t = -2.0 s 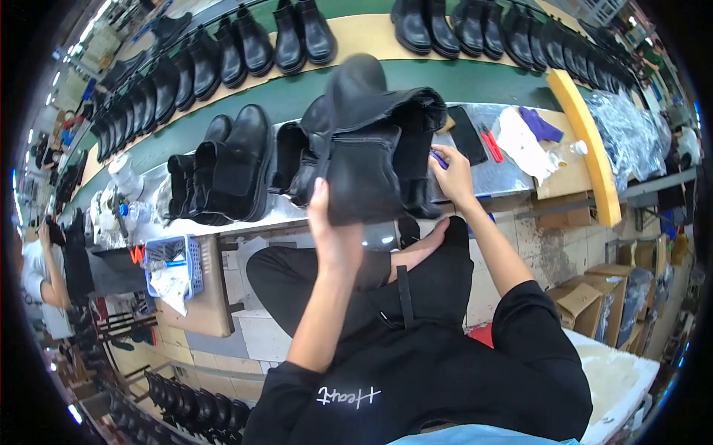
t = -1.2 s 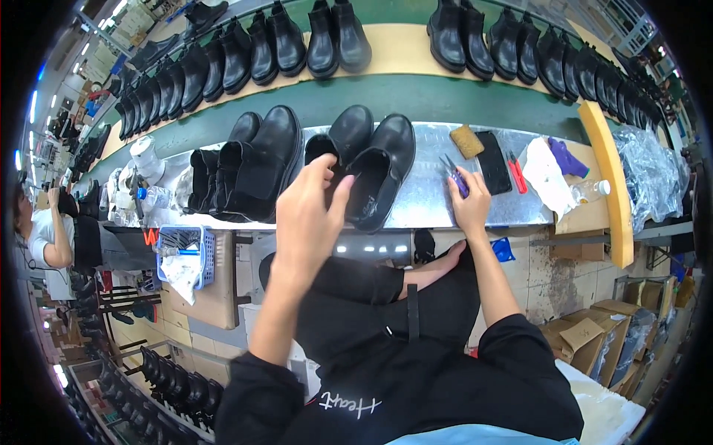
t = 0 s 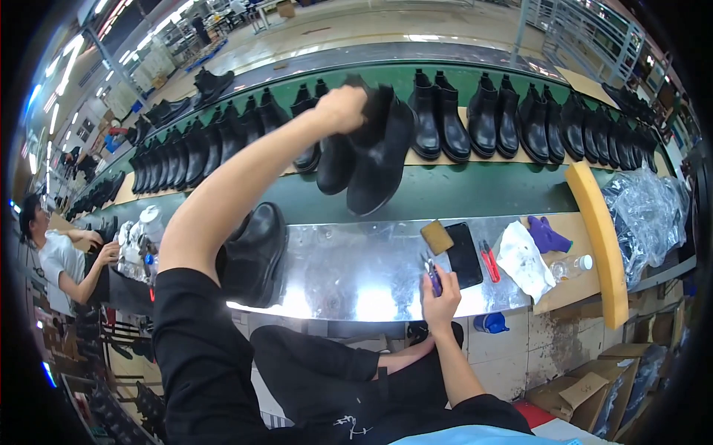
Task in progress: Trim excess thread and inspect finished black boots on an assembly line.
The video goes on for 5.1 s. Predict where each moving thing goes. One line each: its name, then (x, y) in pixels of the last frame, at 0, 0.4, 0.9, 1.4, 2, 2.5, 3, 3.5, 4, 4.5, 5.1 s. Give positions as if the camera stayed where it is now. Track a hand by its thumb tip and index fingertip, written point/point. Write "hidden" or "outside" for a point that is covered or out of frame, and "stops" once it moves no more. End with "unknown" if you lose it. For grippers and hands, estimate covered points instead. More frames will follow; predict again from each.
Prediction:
black ankle boot: (336, 158) (354, 126) (361, 126) (366, 113) (366, 113) (366, 113) (366, 113) (366, 113) hidden hidden hidden
black ankle boot: (379, 154) (391, 117) (394, 117) (390, 116) (390, 116) (390, 116) (390, 116) (390, 116) hidden hidden hidden
black ankle boot: (424, 117) (424, 117) (424, 117) (424, 117) (448, 100) (412, 217) (371, 279) (371, 279) (389, 289) (385, 290) (404, 288)
black ankle boot: (451, 119) (451, 119) (451, 119) (451, 119) (477, 80) (385, 160) (329, 268) (349, 250) (342, 282) (335, 285) (328, 297)
purple thread snips: (432, 276) (431, 288) (426, 295) (426, 294) (423, 283) (445, 275) (445, 274) (465, 244) (450, 306) (414, 319) (455, 306)
tan rubber cleaning block: (437, 237) (437, 237) (437, 237) (437, 237) (437, 237) (437, 237) (437, 237) (456, 232) (452, 254) stops
left hand: (362, 120)/(352, 111) (369, 82)/(365, 89) (375, 85)/(374, 84) (463, 99)/(448, 86) (446, 55)/(431, 54) (359, 181)/(374, 181) (291, 283)/(279, 255) (340, 305)/(324, 267) (354, 323)/(321, 291) (346, 328)/(324, 293) (349, 357)/(323, 346)
right hand: (428, 277)/(437, 267) (424, 289)/(436, 274) (421, 294)/(432, 280) (421, 292)/(432, 279) (419, 287)/(429, 273) (440, 273)/(449, 262) (437, 273)/(448, 268) (454, 240)/(473, 237) (434, 301)/(436, 309) (368, 339)/(401, 324) (439, 298)/(441, 304)

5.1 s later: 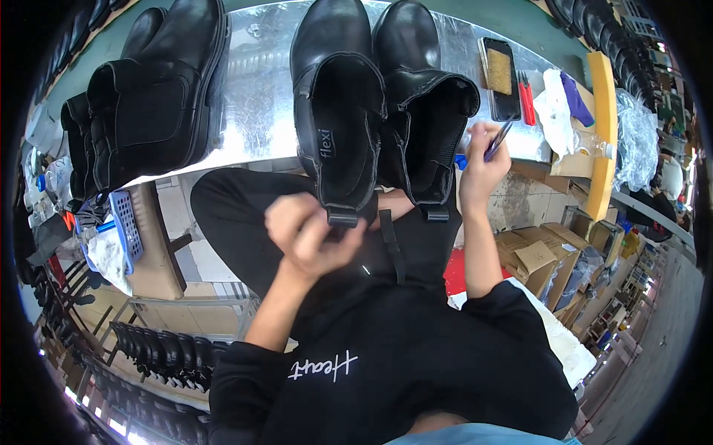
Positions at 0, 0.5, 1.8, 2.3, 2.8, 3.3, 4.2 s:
purple thread snips: (497, 140) (476, 83) (473, 77) (473, 77) (473, 77) (473, 96) (456, 90)
left hand: (359, 217)/(326, 212) (412, 209)/(387, 162) (424, 204)/(435, 177) (382, 234)/(279, 125) (346, 169)/(308, 130) (396, 242)/(303, 150) (232, 207)/(207, 194)
right hand: (476, 125)/(475, 133) (456, 85)/(465, 110) (453, 87)/(464, 111) unknown

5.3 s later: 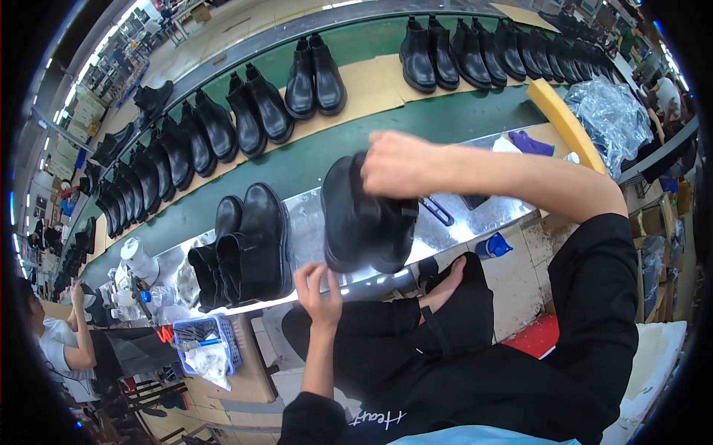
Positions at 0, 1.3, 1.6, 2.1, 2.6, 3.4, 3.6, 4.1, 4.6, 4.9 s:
black ankle boot: (390, 226) (352, 69) (352, 69) (352, 69) (352, 69) (352, 69) (352, 69) hidden hidden hidden
black ankle boot: (349, 214) (379, 64) (379, 64) (379, 64) (379, 64) (379, 64) (379, 64) hidden hidden hidden
black ankle boot: (418, 58) (418, 58) (418, 58) (416, 60) (401, 42) (316, 173) (347, 181) (375, 199) (384, 203) (386, 202)
black ankle boot: (442, 56) (442, 56) (442, 56) (436, 61) (446, 46) (330, 242) (338, 239) (339, 233) (335, 242) (343, 243)
purple thread snips: (436, 208) (436, 208) (436, 208) (436, 208) (436, 208) (436, 208) (436, 208) (433, 205) (445, 197) hidden
left hand: (330, 272)/(326, 266) (361, 203)/(353, 214) (361, 205)/(353, 216) (363, 203)/(354, 215) (360, 197)/(352, 208) (280, 226)/(308, 225) (296, 217)/(301, 220) (380, 278)/(329, 256) (364, 278)/(323, 259) (370, 267)/(323, 256)
right hand: (385, 187)/(389, 185) (415, 47)/(418, 34) (413, 49)/(419, 32) (421, 50)/(427, 37) (419, 10)/outside (326, 182)/(343, 171) (340, 209)/(356, 205) (439, 210)/(444, 196) (445, 201)/(448, 189) (430, 205)/(433, 192)

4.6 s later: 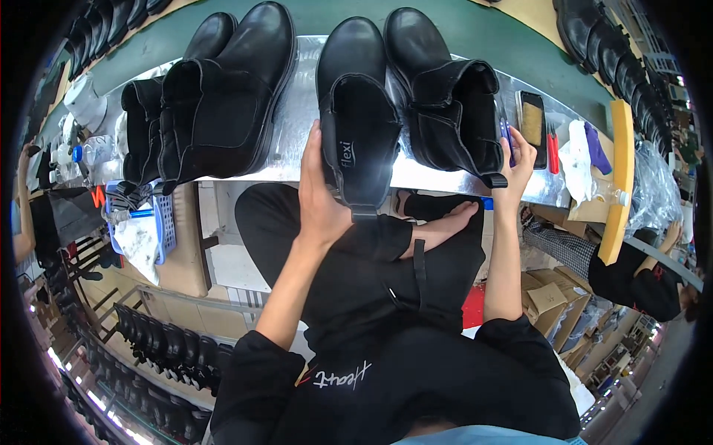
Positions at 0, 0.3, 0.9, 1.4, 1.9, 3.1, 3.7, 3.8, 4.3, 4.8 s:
black ankle boot: (443, 100) (451, 101) (453, 110) (451, 108) (450, 108) (484, 188) (471, 193) (471, 189) (470, 191) (475, 197)
black ankle boot: (356, 117) (373, 125) (365, 125) stops
purple thread snips: (506, 136) hidden hidden hidden (508, 163) (545, 192) (542, 206) (550, 200) (535, 218) (531, 208)
left hand: (369, 180)/(326, 134) (384, 170)/(330, 131) (392, 190)/(379, 183) (386, 194)/(371, 180) (464, 182)/(410, 116) (486, 151)/(517, 125) (507, 173)/(501, 161) (514, 169)/(507, 159) (516, 167)/(497, 173) (511, 165)/(493, 171)
right hand: (501, 139)/(510, 128) (484, 133)/(496, 121) (482, 139)/(495, 121) (482, 134)/(495, 122) (497, 143)/(504, 163) (498, 189)/(494, 192) (497, 203)/(499, 196) (509, 197)/(507, 189) (537, 240)/(543, 198) (534, 228)/(541, 199)

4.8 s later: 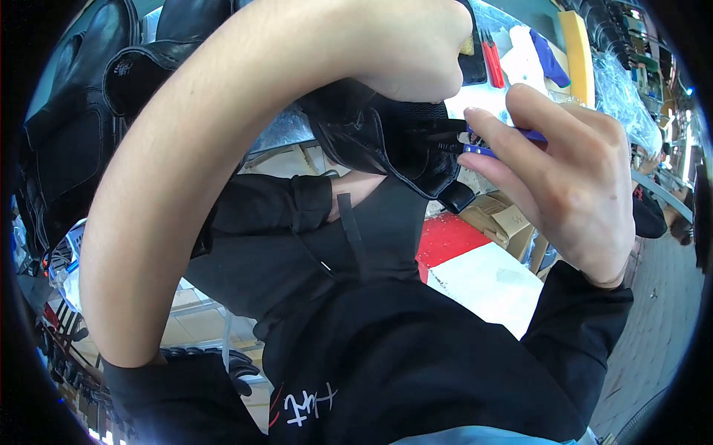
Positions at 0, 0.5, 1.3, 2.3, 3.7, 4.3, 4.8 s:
black ankle boot: (381, 136) (384, 138) (377, 139) (375, 139) (358, 85) (387, 88) (346, 98)
purple thread snips: (470, 140) (463, 139) (462, 138) (468, 140) (517, 75) (536, 101) (512, 97)
left hand: (423, 76)/(397, 93) (424, 83)/(397, 99) (428, 82)/(400, 97) (433, 82)/(399, 95) (380, 172)/(313, 97) (335, 153)/(338, 154) (311, 161)/(319, 147)
right hand: (482, 168)/(486, 123) (477, 163)/(478, 126) (485, 159)/(486, 126) (489, 163)/(491, 120) (439, 52)/(470, 98) (480, 64)/(493, 110) (425, 59)/(447, 113)

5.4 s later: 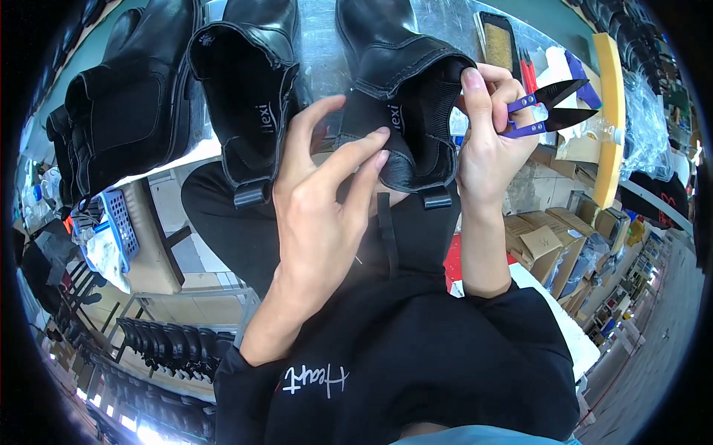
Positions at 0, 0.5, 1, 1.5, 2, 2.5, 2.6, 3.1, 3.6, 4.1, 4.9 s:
black ankle boot: (399, 100) (403, 92) (415, 80) (426, 76) (441, 79) (463, 77) (461, 72) (430, 77) (435, 77) (428, 75) (389, 35)
black ankle boot: (247, 95) (247, 95) (247, 95) (247, 95) (247, 95) (254, 88) (262, 86) (291, 83) (297, 75) (255, 86) (293, 82)
purple thread snips: (540, 110) (540, 108) (549, 110) (556, 114) (569, 117) (564, 119) (564, 119) (528, 104) (533, 104) (506, 79) (462, 45)
left hand: (372, 157)/(379, 136) (372, 164)/(360, 157) (389, 193)/(379, 139) (443, 177)/(462, 136) (426, 197)/(434, 183) (317, 134)/(234, 98) (314, 127)/(240, 93) (319, 142)/(277, 78) (315, 140)/(296, 76) (311, 135)/(236, 95) (356, 173)/(284, 119)
right hand: (468, 72)/(487, 121) (467, 70)/(484, 118) (490, 73)/(507, 118) (509, 76)/(520, 119) (521, 84)/(531, 123) (531, 96)/(534, 109) (533, 95)/(532, 100) (478, 67)/(497, 111) (482, 67)/(498, 111) (473, 76)/(476, 73) (400, 195)/(379, 164)

